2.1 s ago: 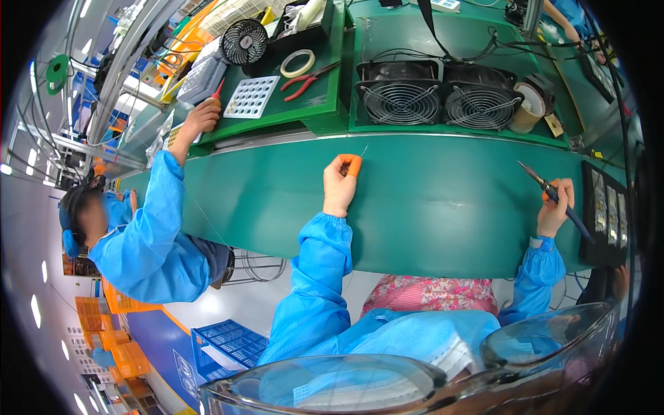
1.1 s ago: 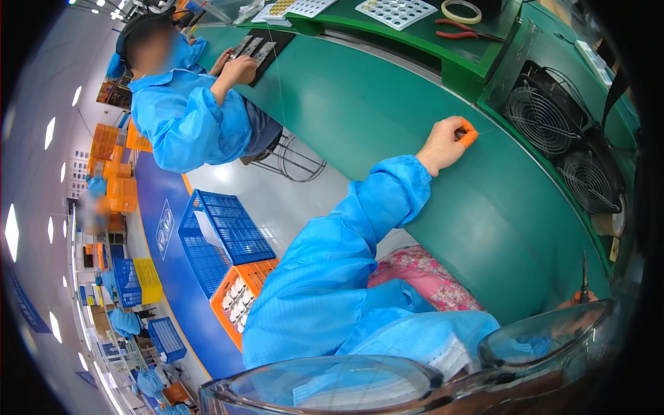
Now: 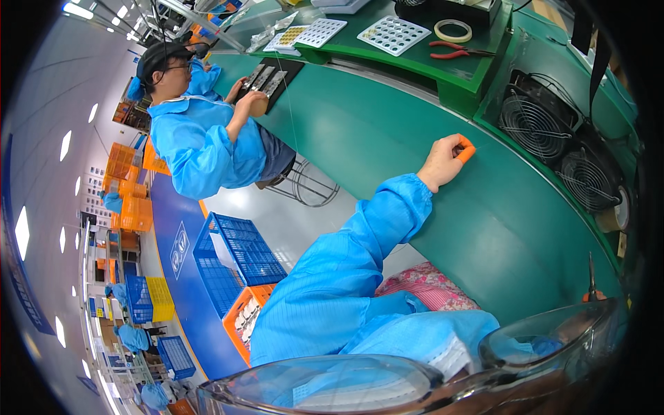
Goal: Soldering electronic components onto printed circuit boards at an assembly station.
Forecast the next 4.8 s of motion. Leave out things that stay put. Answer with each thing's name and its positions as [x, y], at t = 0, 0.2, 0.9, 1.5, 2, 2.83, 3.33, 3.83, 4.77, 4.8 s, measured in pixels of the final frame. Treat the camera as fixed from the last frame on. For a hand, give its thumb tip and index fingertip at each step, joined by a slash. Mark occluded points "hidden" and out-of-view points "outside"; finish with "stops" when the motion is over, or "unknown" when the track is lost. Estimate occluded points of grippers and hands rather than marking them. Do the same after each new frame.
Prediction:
blue-handled soldering iron: [592, 290] [592, 296] hidden hidden [590, 303] stops
thin solder wire: [479, 147] [481, 140] [230, 387] hidden hidden outside [124, 348] [148, 209] [195, 337] [198, 336]
left hand: [470, 153]/[469, 151] [474, 147]/[475, 147] [489, 332]/[546, 366] unknown

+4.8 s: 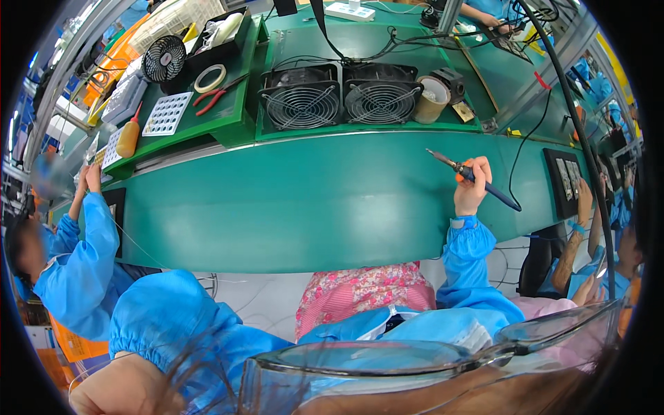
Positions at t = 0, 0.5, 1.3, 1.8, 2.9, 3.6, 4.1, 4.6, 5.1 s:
thin solder wire: [81, 373] [107, 321] [168, 241] hidden [311, 173] [302, 178] [301, 177] [303, 181] [308, 183]

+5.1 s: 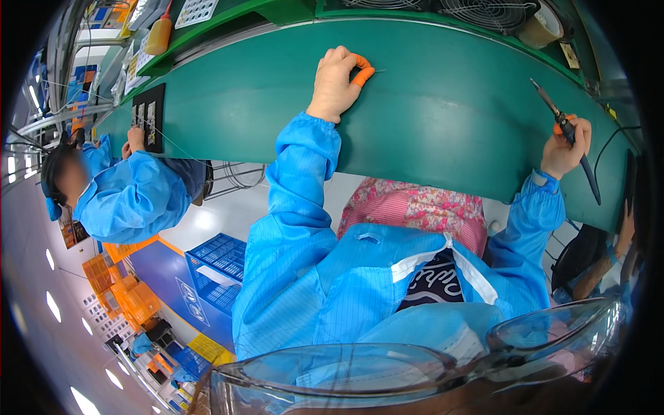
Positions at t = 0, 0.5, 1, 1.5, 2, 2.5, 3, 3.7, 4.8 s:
blue-handled soldering iron: [568, 130] [568, 130] [568, 131] [561, 110] [545, 88] hidden hidden [543, 83] [544, 86]
thin solder wire: [379, 71] [387, 71] [381, 71] [382, 71] [380, 70] [384, 74] [379, 64] [378, 62] [277, 52]
left hand: [369, 71]/[363, 65] [376, 76]/[372, 68] [371, 75]/[366, 68] [377, 75]/[370, 72] [376, 73]/[370, 69] [378, 78]/[368, 68] [371, 74]/[367, 64] [371, 68]/[365, 64] [279, 65]/[279, 60]

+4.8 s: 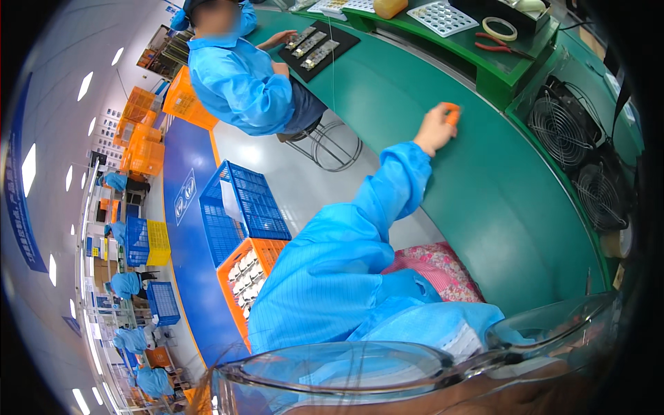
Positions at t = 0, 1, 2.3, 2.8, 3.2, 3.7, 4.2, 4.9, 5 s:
blue-handled soldering iron: [588, 284] [583, 315] [574, 328] [522, 268] [525, 266] [520, 270] [509, 254] [503, 252] [503, 252]
thin solder wire: [462, 107] hidden [510, 337] [488, 255] [459, 190] [459, 200] [459, 210] [463, 213] [463, 214]
black tray with three circuit boards: [316, 50] [363, 78] [508, 224] stops
left hand: [456, 116]/[456, 112] [353, 133]/[356, 137] [504, 302]/[508, 317] [443, 187]/[453, 183] [447, 186]/[452, 181] [441, 200]/[442, 195] [443, 213]/[446, 207] [449, 215]/[453, 210] [451, 215]/[454, 210]
right hand: [589, 325]/[589, 316] [591, 321]/[588, 315] [586, 329]/[582, 323] [523, 250]/[521, 251] [519, 241]/[520, 248] [513, 243]/[513, 247] [513, 242]/[513, 245] unknown

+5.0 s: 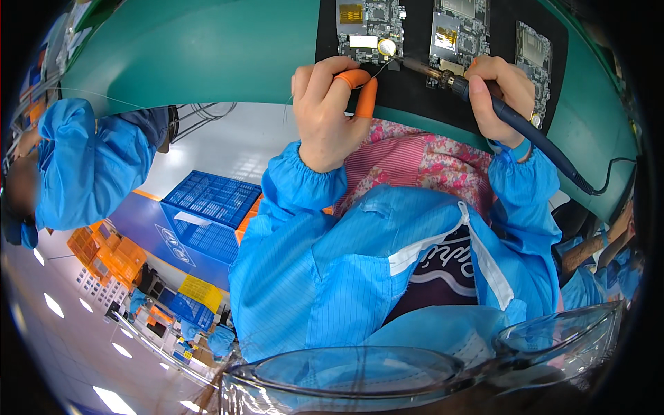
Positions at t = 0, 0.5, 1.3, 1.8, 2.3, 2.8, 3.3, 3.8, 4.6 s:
blue-handled soldering iron: [477, 96] [478, 97] [474, 97] [472, 98] [512, 107] [502, 80] [549, 130] [535, 137] [531, 137]
thin solder wire: [379, 72] [388, 66] [374, 73] [379, 69] [399, 73] [425, 81] [446, 98] stops
left hand: [363, 84]/[362, 79] [375, 76]/[372, 69] [354, 88]/[354, 80] [362, 81]/[360, 72] [377, 93]/[367, 77] [418, 98]/[411, 83] [424, 105]/[426, 98] [426, 105]/[432, 99] [428, 103]/[435, 96]
right hand: [470, 78]/[475, 81] [470, 78]/[474, 80] [469, 81]/[472, 80] [464, 81]/[468, 80] [496, 78]/[490, 73] [544, 93]/[538, 87] [553, 115]/[551, 116] [534, 121]/[537, 123] [528, 124]/[532, 126]

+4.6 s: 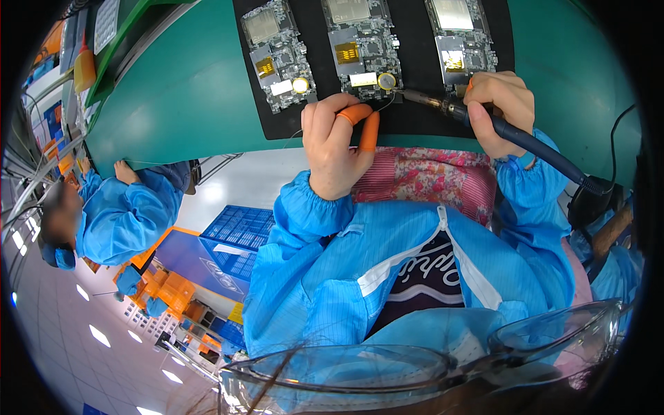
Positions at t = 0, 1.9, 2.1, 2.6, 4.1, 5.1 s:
blue-handled soldering iron: [479, 119] [471, 123] [486, 124] [565, 124] [558, 138] [554, 146]
thin solder wire: [386, 105] [386, 99] [361, 106] [452, 114] [471, 110] [461, 113]
left hand: [367, 119]/[365, 112] [368, 109]/[368, 99] [362, 119]/[355, 105] [432, 119]/[428, 112] [451, 118]/[454, 113] [437, 123]/[440, 111]
right hand: [471, 105]/[478, 105] [463, 110]/[469, 109] [478, 110]/[483, 107] [572, 114]/[562, 107] [555, 128]/[554, 123] [552, 134]/[550, 127]

